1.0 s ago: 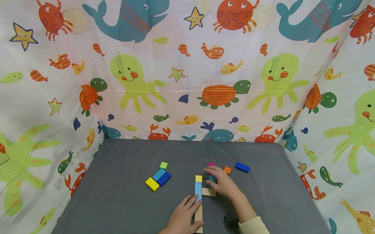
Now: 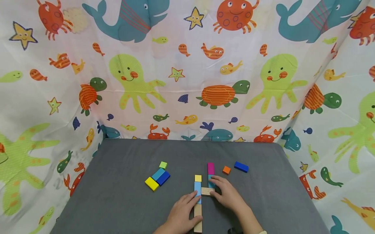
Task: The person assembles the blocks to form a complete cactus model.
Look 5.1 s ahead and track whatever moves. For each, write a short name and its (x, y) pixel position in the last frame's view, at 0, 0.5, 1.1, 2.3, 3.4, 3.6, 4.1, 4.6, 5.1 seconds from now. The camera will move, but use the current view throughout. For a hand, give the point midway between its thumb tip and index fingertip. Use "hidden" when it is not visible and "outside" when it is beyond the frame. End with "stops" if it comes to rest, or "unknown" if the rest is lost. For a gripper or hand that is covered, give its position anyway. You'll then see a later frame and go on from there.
dark blue rectangular block: (163, 178) (163, 178) (163, 178) hidden hidden (170, 178) (176, 178) (178, 176) (189, 164)
left hand: (204, 204) (193, 185) (202, 184) (172, 177) (170, 176) (174, 174) (180, 176) (181, 175) (190, 163)

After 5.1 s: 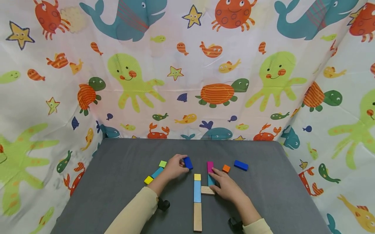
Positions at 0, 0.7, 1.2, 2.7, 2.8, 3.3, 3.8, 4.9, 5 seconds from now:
dark blue rectangular block: (188, 163) (196, 164) (198, 167) stops
left hand: (190, 162) (197, 162) (199, 165) (201, 170) (202, 176) (201, 190) stops

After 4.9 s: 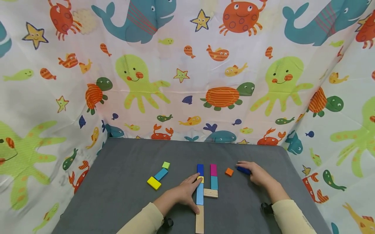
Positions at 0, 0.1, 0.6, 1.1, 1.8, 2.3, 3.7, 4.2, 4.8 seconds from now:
dark blue rectangular block: (244, 170) (244, 170) (243, 173) (237, 169) (226, 162) (216, 158) (201, 159) stops
right hand: (245, 168) (245, 168) (242, 171) (236, 166) (225, 160) (215, 156) (200, 157) (201, 154) (211, 157)

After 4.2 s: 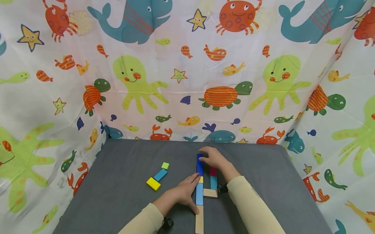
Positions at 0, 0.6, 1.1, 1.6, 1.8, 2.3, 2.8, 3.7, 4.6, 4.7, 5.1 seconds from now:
small orange cube: (228, 172) (228, 172) (228, 172) (228, 172) (228, 171) (228, 171) (227, 168) (218, 157) (207, 149) (205, 149) (201, 148)
right hand: (201, 154) (210, 157) (218, 162) (227, 166) (229, 168) (229, 170) (227, 167) (218, 156) (207, 148) (206, 148) (201, 147)

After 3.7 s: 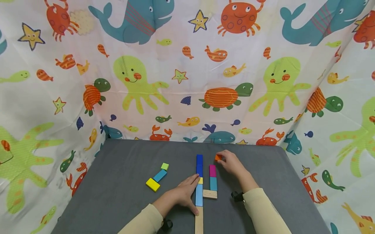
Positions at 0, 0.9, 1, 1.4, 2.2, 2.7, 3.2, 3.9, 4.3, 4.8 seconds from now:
small orange cube: (218, 158) (207, 150) (205, 150) (201, 149) (199, 151) stops
right hand: (218, 157) (207, 149) (206, 149) (201, 148) (199, 150) (200, 150) (200, 149) (202, 150) (205, 158) (212, 173)

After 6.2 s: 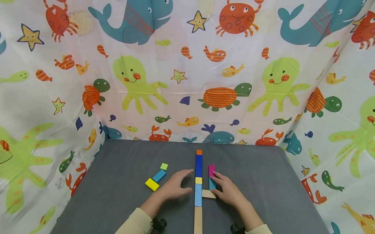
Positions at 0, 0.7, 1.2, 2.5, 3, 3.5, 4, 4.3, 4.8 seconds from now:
yellow rectangular block: (152, 185) (152, 185) (153, 186) (171, 183) (180, 179) (187, 175) (190, 173) stops
left hand: (194, 178) (165, 175) (157, 182) (175, 183) (183, 178) (190, 174) (193, 172) stops

